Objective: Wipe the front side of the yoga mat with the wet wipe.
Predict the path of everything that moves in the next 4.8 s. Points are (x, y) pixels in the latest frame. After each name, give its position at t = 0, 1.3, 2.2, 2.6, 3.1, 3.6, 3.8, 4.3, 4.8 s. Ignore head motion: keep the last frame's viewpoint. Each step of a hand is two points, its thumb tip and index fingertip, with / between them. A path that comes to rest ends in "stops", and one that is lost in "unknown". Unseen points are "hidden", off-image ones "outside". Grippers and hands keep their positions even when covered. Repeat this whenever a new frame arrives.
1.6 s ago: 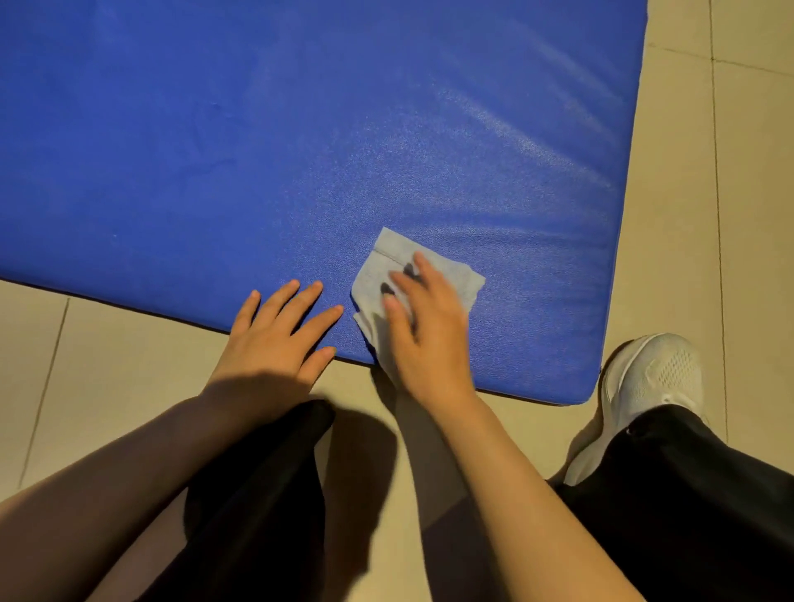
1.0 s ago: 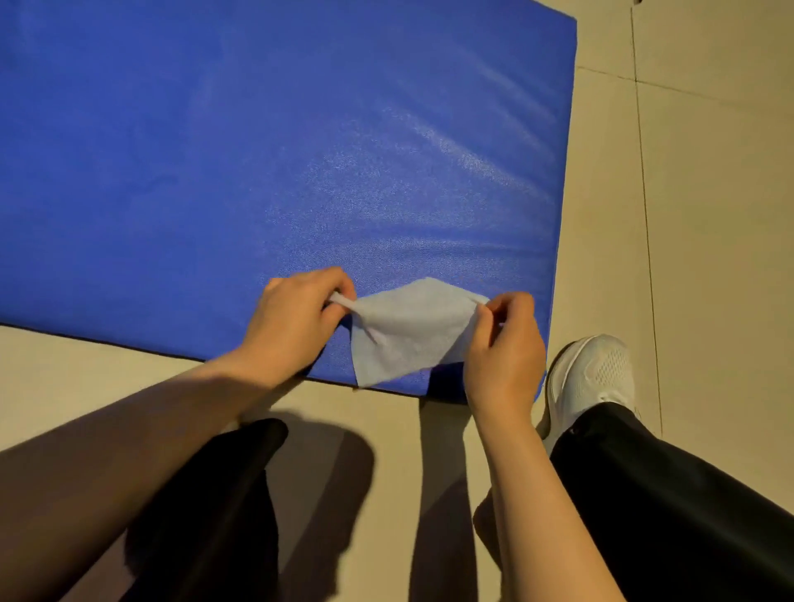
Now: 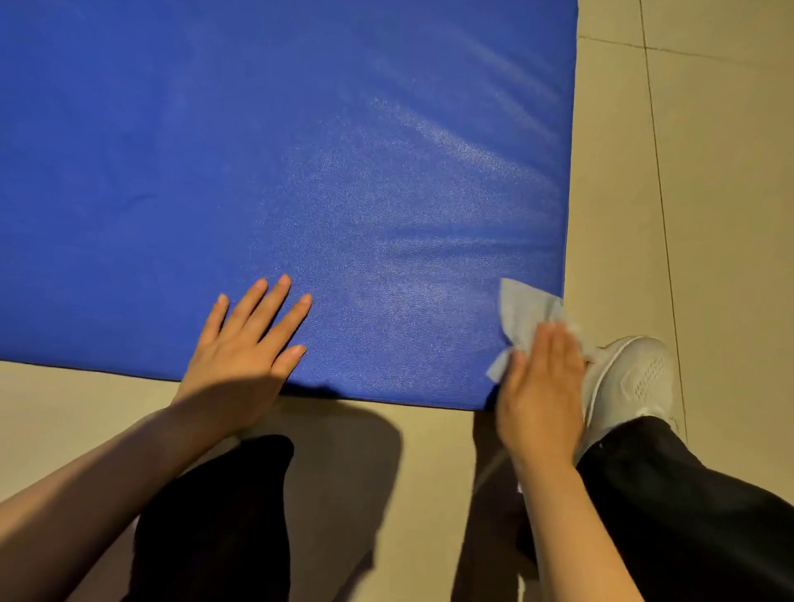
white wet wipe: (536, 333) (491, 226) (480, 143) (504, 87) (464, 84) (495, 62) (476, 42) (463, 103) (444, 94)
left hand: (301, 339)/(301, 300) (283, 298)/(284, 252) (300, 181)/(295, 157) (298, 160)/(284, 127) (325, 118)/(277, 75) (325, 114)/(277, 72) (326, 114)/(280, 72) (442, 137)/(431, 91) (392, 142)/(393, 113)
right hand: (517, 353)/(544, 331) (477, 235)/(513, 205) (421, 141)/(454, 123) (480, 104)/(524, 82) (411, 99)/(427, 67) (497, 81)/(495, 84) (484, 59)/(487, 52) (476, 63)/(490, 32) (423, 148)/(445, 134)

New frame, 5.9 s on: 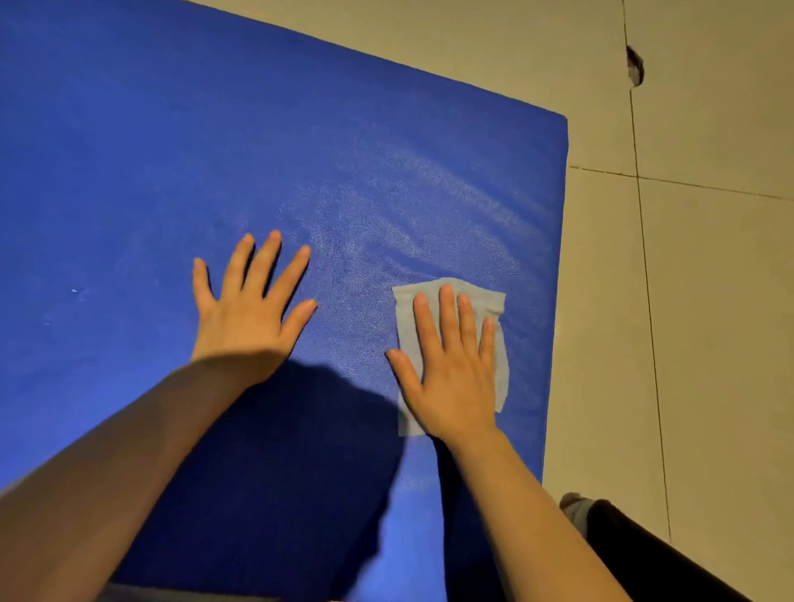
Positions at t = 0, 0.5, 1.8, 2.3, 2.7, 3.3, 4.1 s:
white wet wipe: (449, 348) (384, 251) (470, 96) (504, 118) (372, 202) (198, 362) (113, 489)
left hand: (310, 305)/(302, 259) (301, 295)/(290, 252) (299, 285)/(290, 256) (298, 287)/(293, 257) (291, 305)/(291, 258) (49, 396)/(22, 345) outside
right hand: (394, 346)/(420, 302) (341, 251)/(349, 212) (435, 103)/(466, 82) (475, 131)/(500, 114) (345, 236)/(364, 208) (146, 404)/(175, 353) (35, 549)/(83, 484)

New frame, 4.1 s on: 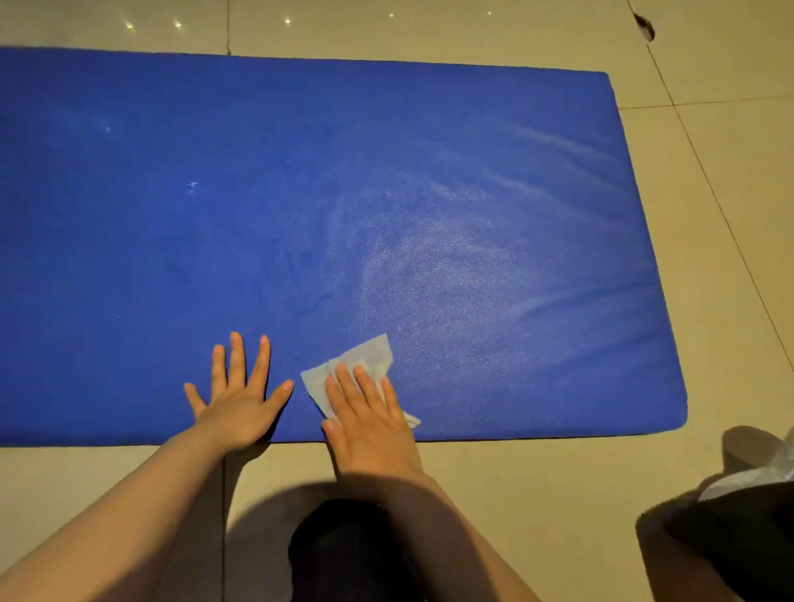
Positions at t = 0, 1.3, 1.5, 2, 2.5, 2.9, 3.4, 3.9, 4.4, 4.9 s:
white wet wipe: (360, 385) (382, 295) (402, 276) (395, 236) (491, 176) (402, 148) (390, 98) (456, 90) (499, 102) (398, 184)
left hand: (292, 378)/(259, 336) (295, 377)/(275, 358) (291, 380)/(274, 351) (296, 240)/(274, 211) (290, 241)/(272, 221) stops
right hand: (330, 421)/(334, 389) (343, 285)/(364, 251) (362, 269)/(379, 240) (350, 229)/(372, 206) (456, 155)/(496, 135) (366, 146)/(378, 112) (345, 97)/(352, 71) (434, 79)/(448, 63) (483, 98)/(500, 79) (371, 189)/(376, 165)

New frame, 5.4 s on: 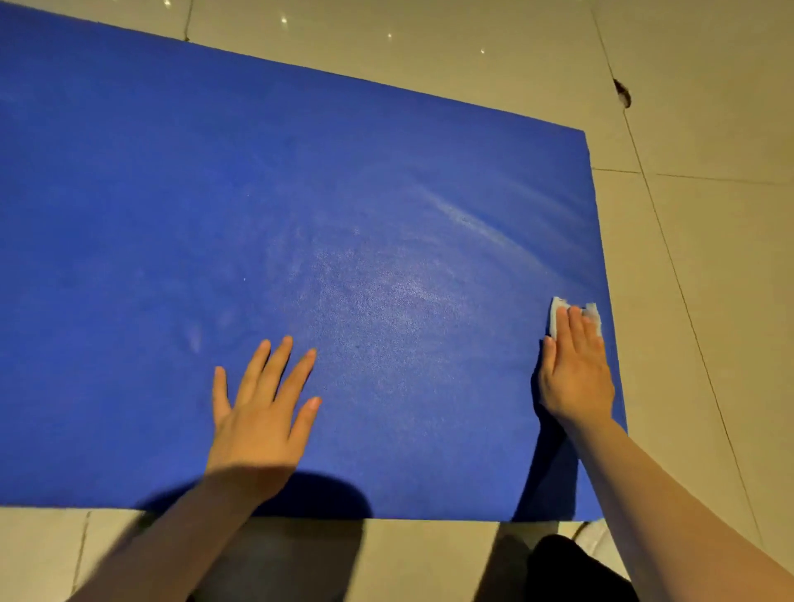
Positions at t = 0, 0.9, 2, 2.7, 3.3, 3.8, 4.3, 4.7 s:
white wet wipe: (574, 328) (599, 488) (481, 404) outside outside outside (489, 505) (472, 511)
blue yoga mat: (292, 285) (292, 285) (201, 203) (437, 322) stops
left hand: (316, 394)/(312, 358) (301, 535)/(275, 430) outside/(9, 386) outside outside (529, 556)/(516, 544) (373, 447)/(350, 401) (366, 437)/(346, 395)
right hand: (550, 336)/(565, 310) (566, 481)/(585, 455) (349, 457)/(256, 396) outside outside/(608, 567) (622, 577)/(619, 511) (551, 559)/(521, 517) (432, 511)/(446, 460)

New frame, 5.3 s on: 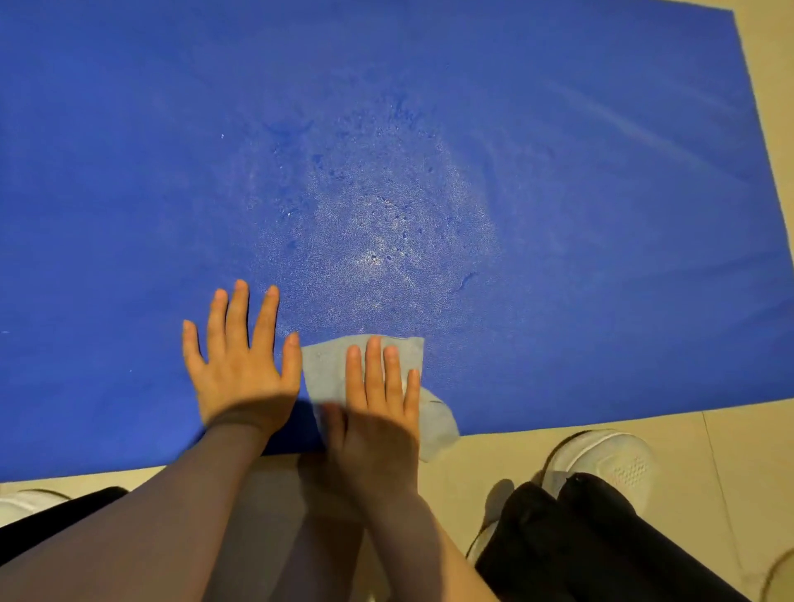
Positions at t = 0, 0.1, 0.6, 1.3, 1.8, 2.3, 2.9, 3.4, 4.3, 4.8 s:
white wet wipe: (375, 397) (394, 390) (362, 330) (359, 348) (474, 384) (538, 341) (513, 273) (375, 220) (470, 158) (362, 126)
left hand: (283, 331)/(259, 288) (284, 331)/(260, 288) (282, 331)/(258, 289) (281, 329)/(260, 288) (279, 329)/(260, 289) (282, 331)/(260, 291) (284, 333)/(262, 290) (283, 335)/(262, 294) (263, 222)/(238, 201) (263, 198)/(237, 177)
right hand: (331, 389)/(360, 350) (353, 387)/(377, 340) (315, 326)/(340, 283) (332, 334)/(361, 291) (450, 380)/(492, 360) (513, 323)/(562, 310) (478, 254)/(520, 231) (334, 219)/(351, 174) (431, 149)/(459, 113) (315, 122)/(329, 86)

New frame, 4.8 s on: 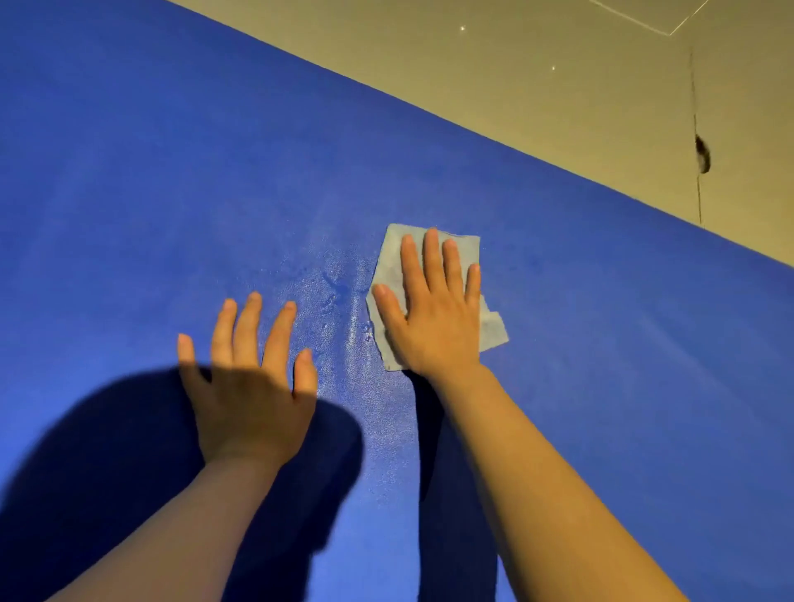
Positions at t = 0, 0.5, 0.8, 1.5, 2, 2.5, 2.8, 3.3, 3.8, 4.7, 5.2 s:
white wet wipe: (431, 298) (495, 265) (553, 224) (619, 227) (422, 216) (585, 289) (440, 292) (482, 360) (574, 488) outside outside
left hand: (296, 352)/(278, 310) (299, 348)/(278, 306) (299, 352)/(275, 310) (301, 348)/(277, 303) (299, 350)/(276, 307) (300, 349)/(279, 306) (301, 349)/(282, 305) (303, 344)/(288, 299) (321, 374)/(296, 296) outside outside/(24, 535)
right hand: (383, 285)/(410, 242) (456, 241)/(498, 213) (518, 204)/(553, 178) (589, 194)/(623, 183) (377, 203)/(402, 161) (558, 258)/(605, 251) (403, 276)/(435, 241) (443, 335)/(488, 314) (540, 457)/(588, 433) outside outside/(225, 571)

